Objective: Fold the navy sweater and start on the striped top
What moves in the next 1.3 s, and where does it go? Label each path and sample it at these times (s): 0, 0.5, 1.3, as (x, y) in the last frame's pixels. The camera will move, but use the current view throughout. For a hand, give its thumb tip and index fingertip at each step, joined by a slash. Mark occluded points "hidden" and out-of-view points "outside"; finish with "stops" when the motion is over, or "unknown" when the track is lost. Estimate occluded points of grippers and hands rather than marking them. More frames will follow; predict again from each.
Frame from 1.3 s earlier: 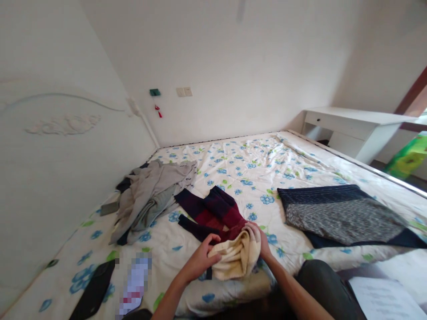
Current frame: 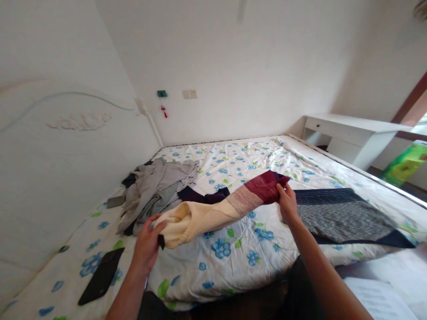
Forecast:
cream, red and navy striped top: (223, 209) (227, 229) (226, 247)
left hand: (166, 222)/(163, 217) (186, 263)/(189, 245) (195, 223)/(196, 219)
right hand: (277, 184)/(276, 182) (269, 228)/(258, 211) (229, 312)/(222, 296)

